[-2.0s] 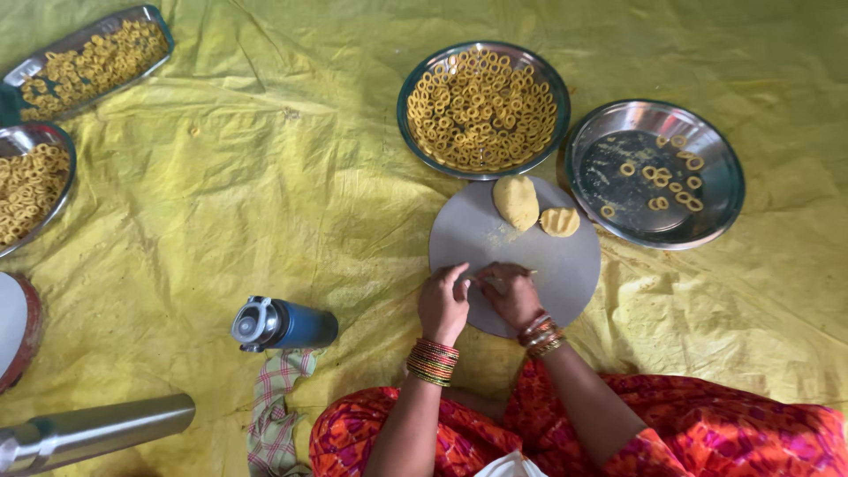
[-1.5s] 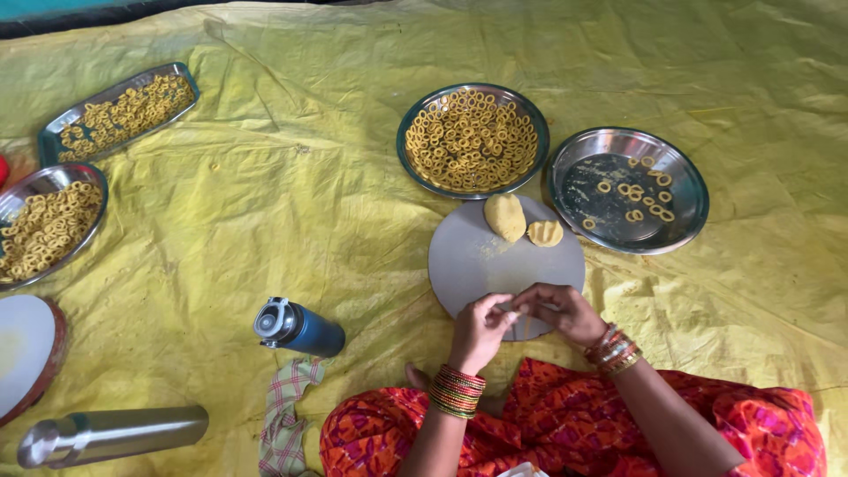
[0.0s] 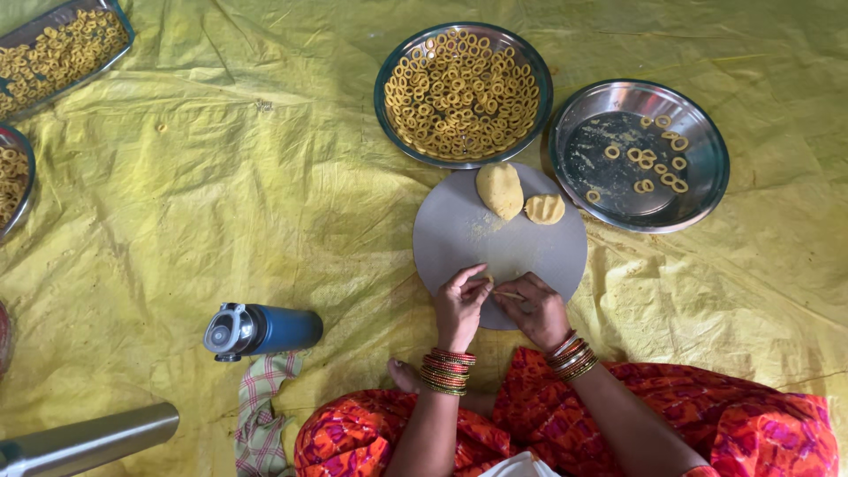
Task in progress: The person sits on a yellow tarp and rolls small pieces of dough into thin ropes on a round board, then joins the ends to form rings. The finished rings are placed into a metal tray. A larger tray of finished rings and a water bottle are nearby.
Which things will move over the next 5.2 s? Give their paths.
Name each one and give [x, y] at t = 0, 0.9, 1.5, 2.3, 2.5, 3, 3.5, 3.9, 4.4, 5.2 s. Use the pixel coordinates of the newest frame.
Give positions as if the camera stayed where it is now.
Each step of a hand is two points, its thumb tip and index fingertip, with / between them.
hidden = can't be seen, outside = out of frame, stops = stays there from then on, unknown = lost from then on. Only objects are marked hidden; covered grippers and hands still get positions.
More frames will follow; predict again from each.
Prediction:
thin dough rope: [501, 293] [515, 272] [509, 263] [511, 265] [511, 265] [511, 265] [503, 285] [504, 283] [505, 276] [496, 279]
small dough ring: hidden [488, 292] [497, 293] [499, 289] [516, 274] [635, 197] stops
left hand: [492, 285]/[486, 265] [492, 290]/[490, 275] [495, 291]/[493, 277] [492, 286]/[492, 271] [483, 279]/[483, 271] [481, 281]/[482, 271] [480, 286]/[481, 268] [498, 297]/[501, 285] [495, 287]/[494, 277] [487, 278]/[485, 267]
right hand: [498, 299]/[499, 287] [530, 277]/[521, 262] [521, 286]/[514, 267] [511, 287]/[502, 284] [572, 276]/[521, 276] [524, 281]/[537, 268] [516, 294]/[513, 288] [527, 281]/[519, 278] [525, 282]/[517, 275] [510, 293]/[505, 275]

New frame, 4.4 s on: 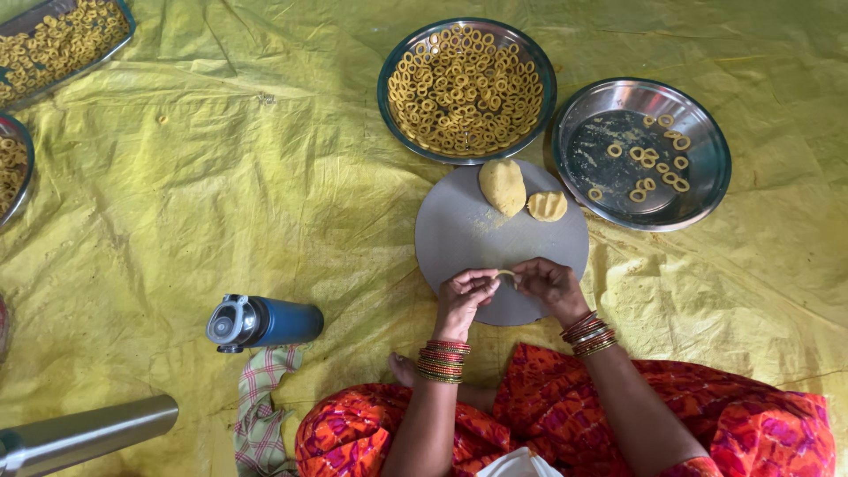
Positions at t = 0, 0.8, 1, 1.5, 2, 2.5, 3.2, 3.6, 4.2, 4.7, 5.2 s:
thin dough rope: [506, 272] [497, 275] [498, 277] [493, 284] [494, 285] [497, 284] [501, 283] [500, 281] [624, 197] [652, 195] [652, 195]
small ridged dough lump: [547, 205] [547, 205] [547, 205] [547, 205] [547, 205] [547, 205] [547, 205] [547, 205] [547, 205] [547, 205] [502, 282]
left hand: [495, 283]/[494, 272] [488, 274]/[485, 263] [487, 275]/[484, 264] [489, 290]/[492, 272] [496, 287]/[492, 271] [498, 287]/[492, 269] [497, 284]/[493, 266] [494, 278]/[494, 264] [486, 277]/[485, 264] [501, 280]/[495, 267] [515, 277]/[500, 253]
right hand: [525, 279]/[517, 272] [510, 289]/[506, 271] [505, 288]/[503, 268] [501, 290]/[503, 273] [511, 286]/[509, 265] [524, 283]/[511, 263] [517, 277]/[508, 270] [516, 282]/[503, 275] [634, 230]/[624, 209] [548, 228]/[567, 185] [508, 300]/[512, 261]

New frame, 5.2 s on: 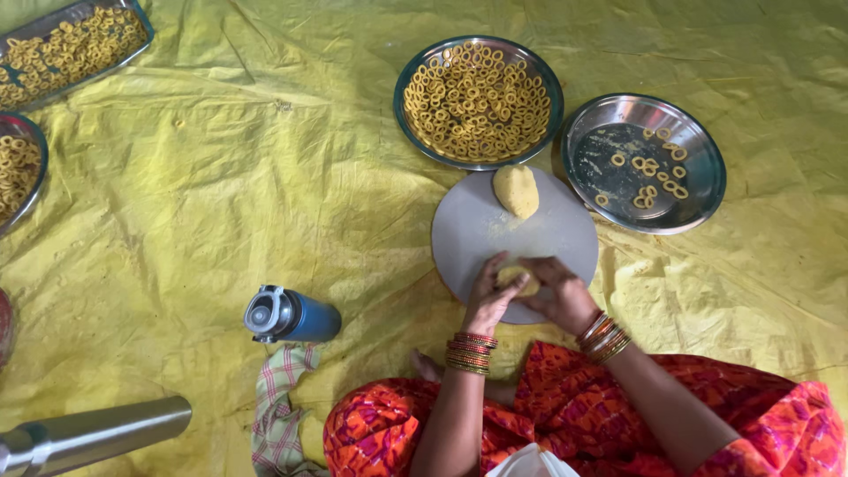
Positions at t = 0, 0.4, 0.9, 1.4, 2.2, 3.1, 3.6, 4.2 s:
small ridged dough lump: [517, 280] [518, 288] [509, 276] [474, 265] [550, 218] [546, 201] stops
small dough piece: hidden hidden [552, 280] [541, 277] [522, 273] hidden hidden [500, 287]
left hand: [525, 278]/[508, 256] [527, 289]/[526, 278] [520, 279]/[513, 263] [480, 256]/[472, 249] [496, 269]/[483, 251] [464, 261]/[459, 249] [466, 259]/[457, 250] [499, 280]/[490, 270]
right hand: [519, 299]/[523, 262] [530, 305]/[530, 278] [566, 268]/[561, 260] [526, 270]/[526, 258] [548, 228]/[562, 210] [488, 317]/[506, 276] [491, 303]/[509, 266] [498, 301]/[505, 276]

